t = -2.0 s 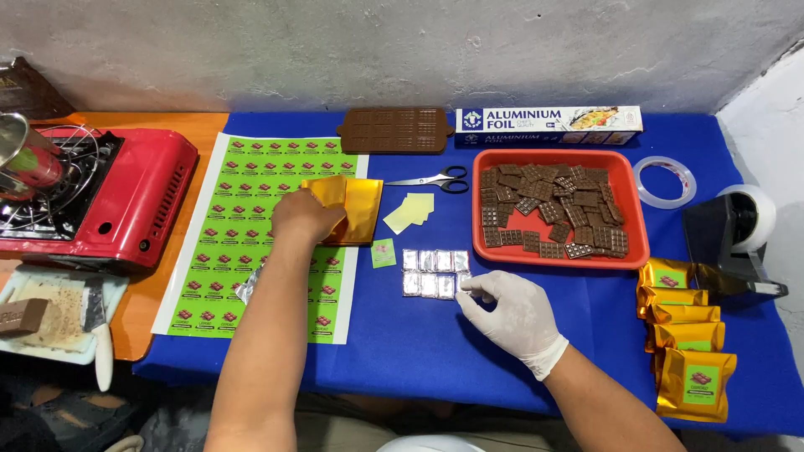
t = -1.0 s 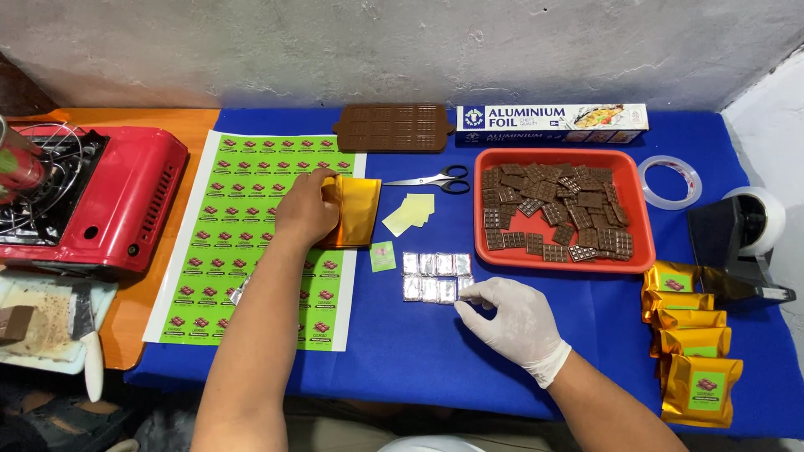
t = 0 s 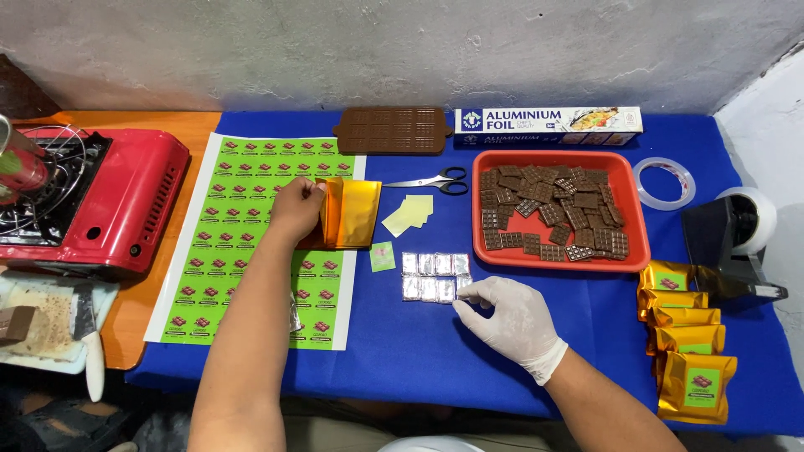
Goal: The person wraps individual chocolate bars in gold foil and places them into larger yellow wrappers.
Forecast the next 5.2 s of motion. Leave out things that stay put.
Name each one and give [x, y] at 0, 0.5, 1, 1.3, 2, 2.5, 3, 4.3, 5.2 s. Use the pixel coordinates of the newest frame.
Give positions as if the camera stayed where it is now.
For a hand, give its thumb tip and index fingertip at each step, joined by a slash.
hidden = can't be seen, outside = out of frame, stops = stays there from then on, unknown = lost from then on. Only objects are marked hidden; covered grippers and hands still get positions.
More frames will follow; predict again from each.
gold foil pouch: [329, 211] [273, 214] [431, 334] [429, 342] [430, 343] [428, 361] [434, 395] [433, 396] [421, 385]
left hand: [323, 189]/[319, 197] [236, 197]/[233, 208] [394, 310]/[385, 290] [427, 355]/[397, 292] [424, 348]/[403, 332] [428, 367]/[431, 374] [394, 356]/[387, 320] [408, 339]/[418, 369] [410, 379]/[412, 345]
right hand: [457, 304]/[457, 297] [467, 294]/[463, 287] [447, 348]/[444, 309] [454, 360]/[461, 307] [448, 384]/[455, 362] [456, 379]/[451, 392] [477, 402]/[468, 403] [436, 441]/[445, 412] [429, 443]/[427, 403]

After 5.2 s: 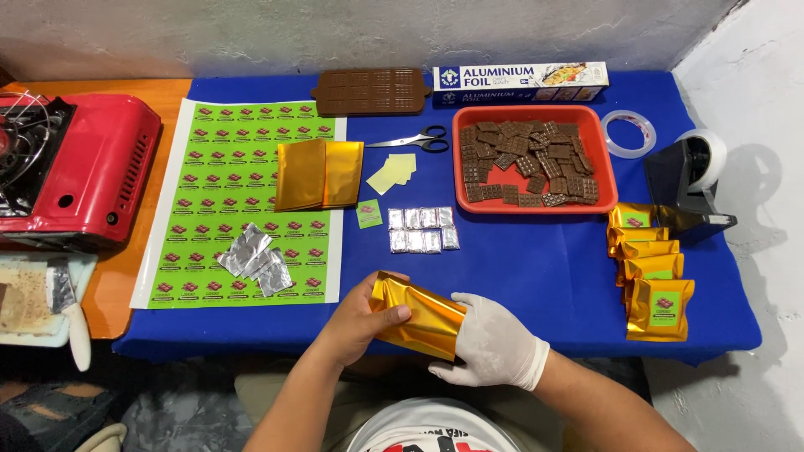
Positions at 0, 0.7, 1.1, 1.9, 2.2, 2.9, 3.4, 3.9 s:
gold foil pouch: [418, 316] [379, 289] [382, 286] [380, 280] [375, 283] [367, 287] stops
left hand: [409, 308]/[407, 283] [358, 269]/[365, 270] [378, 286]/[358, 265] [370, 277]/[348, 256] [362, 277]/[339, 256] [354, 280]/[334, 254] stops
right hand: [429, 367]/[424, 333] [432, 326]/[422, 311] [423, 305]/[406, 289] [431, 288]/[422, 276] [459, 241]/[452, 227] [439, 246]/[455, 226] [427, 254]/[431, 229] [426, 252]/[427, 234]

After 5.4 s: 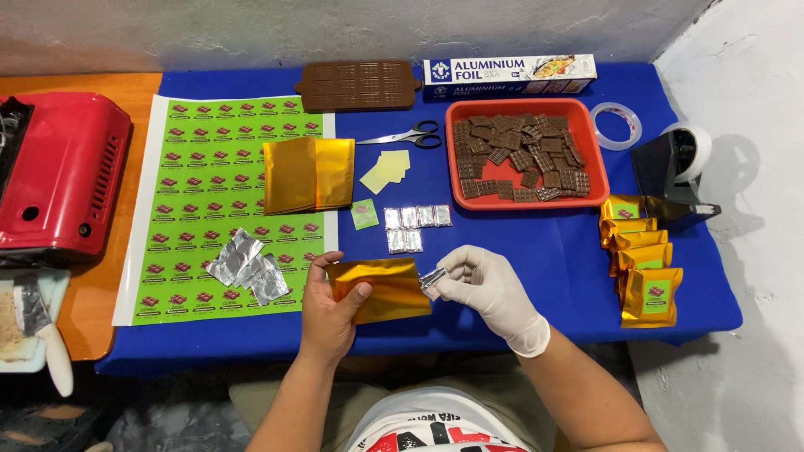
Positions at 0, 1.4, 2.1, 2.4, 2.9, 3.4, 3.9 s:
gold foil pouch: [381, 290] [390, 283] [402, 281] [423, 284] [445, 262] [448, 256] [428, 243]
left hand: [370, 286]/[341, 257] [388, 279]/[355, 251] [398, 278]/[370, 249] [412, 283]/[391, 250] [389, 265]/[407, 252] [413, 249]/[426, 239] [408, 241]/[428, 241]
right hand: [432, 287]/[432, 273] [435, 300]/[437, 284] [451, 294]/[443, 290] [442, 300]/[439, 294] [449, 275]/[451, 270] [454, 280]/[462, 268] [470, 294]/[458, 282]

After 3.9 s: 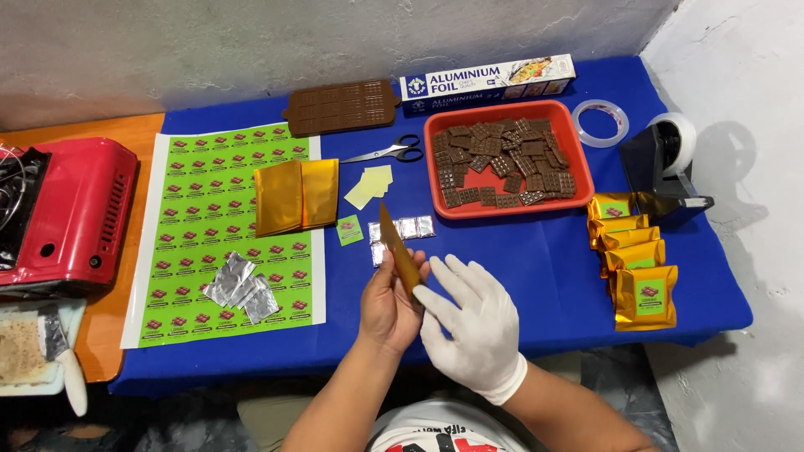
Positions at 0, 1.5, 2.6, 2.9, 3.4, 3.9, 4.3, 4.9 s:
gold foil pouch: [400, 255] [420, 250] [400, 255] [392, 279] [400, 265] [422, 268] [425, 269] [429, 268]
left hand: [386, 254]/[407, 252] [416, 264]/[411, 258] [400, 272]/[401, 249] [381, 288]/[403, 238] [395, 283]/[388, 248] [401, 274]/[400, 249] [409, 276]/[410, 257] [416, 272]/[416, 266]
right hand: [433, 303]/[419, 293] [422, 273]/[424, 265] [418, 306]/[422, 285] [433, 326]/[430, 315] [428, 314]/[422, 280] [422, 304]/[416, 270] [419, 309]/[442, 237] [432, 282]/[437, 238]

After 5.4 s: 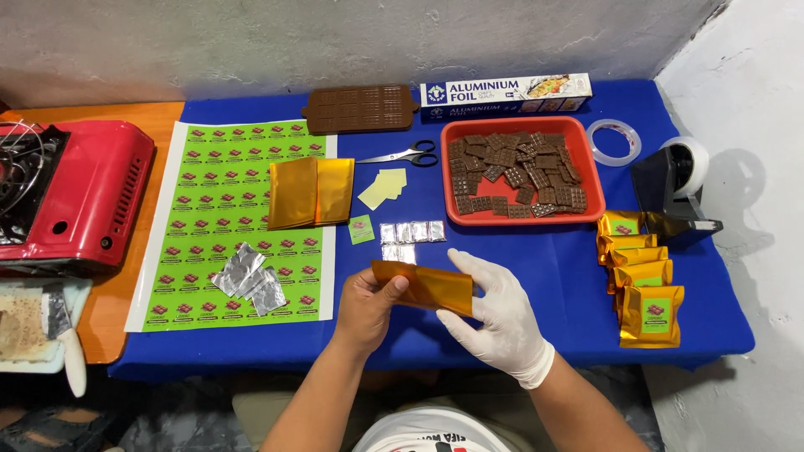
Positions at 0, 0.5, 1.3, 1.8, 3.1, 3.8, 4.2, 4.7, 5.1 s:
gold foil pouch: [425, 286] [419, 286] [383, 295] [360, 308] [328, 292] stops
left hand: [404, 278]/[411, 271] [398, 276]/[405, 265] [370, 276]/[372, 261] [343, 302]/[353, 290] [312, 290]/[324, 286] stops
right hand: [442, 311]/[440, 289] [433, 323]/[437, 298] [407, 353]/[415, 335] [395, 331]/[396, 329] [398, 268]/[408, 257] [407, 270]/[409, 255] [406, 269]/[406, 257] [406, 268]/[407, 255] [400, 270]/[393, 257]

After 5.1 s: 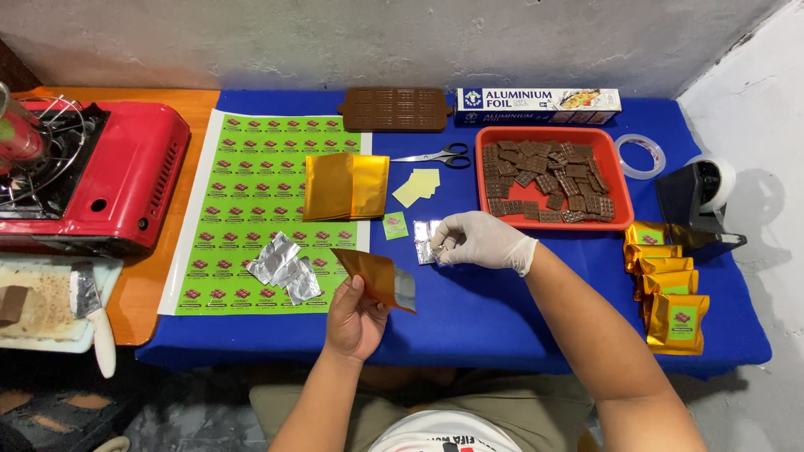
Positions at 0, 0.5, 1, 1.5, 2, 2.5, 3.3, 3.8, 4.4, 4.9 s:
gold foil pouch: [377, 279] [374, 280] [374, 283] [367, 290] [371, 293] [369, 292] [400, 264] [427, 271] [431, 280] [441, 280]
pair of silver foil-wrapped chocolates: [432, 251] [429, 249] [426, 253] [421, 261] [426, 266] [431, 271] [455, 250] [471, 238] hidden hidden
left hand: [358, 275]/[371, 271] [359, 278]/[370, 273] [358, 279]/[368, 274] [356, 283]/[363, 282] [359, 283]/[361, 281] [357, 284]/[364, 277] [378, 266]/[386, 262] [412, 279]/[413, 267] [422, 278]/[424, 265] [429, 277]/[435, 272]
right hand: [442, 263]/[434, 251] [427, 253]/[427, 242] [422, 253]/[430, 253] [418, 262]/[430, 254] [427, 274]/[427, 261] [430, 275]/[433, 270] [455, 253]/[457, 249] [467, 244]/[462, 234] [469, 259]/[471, 243] [481, 260]/[477, 244]

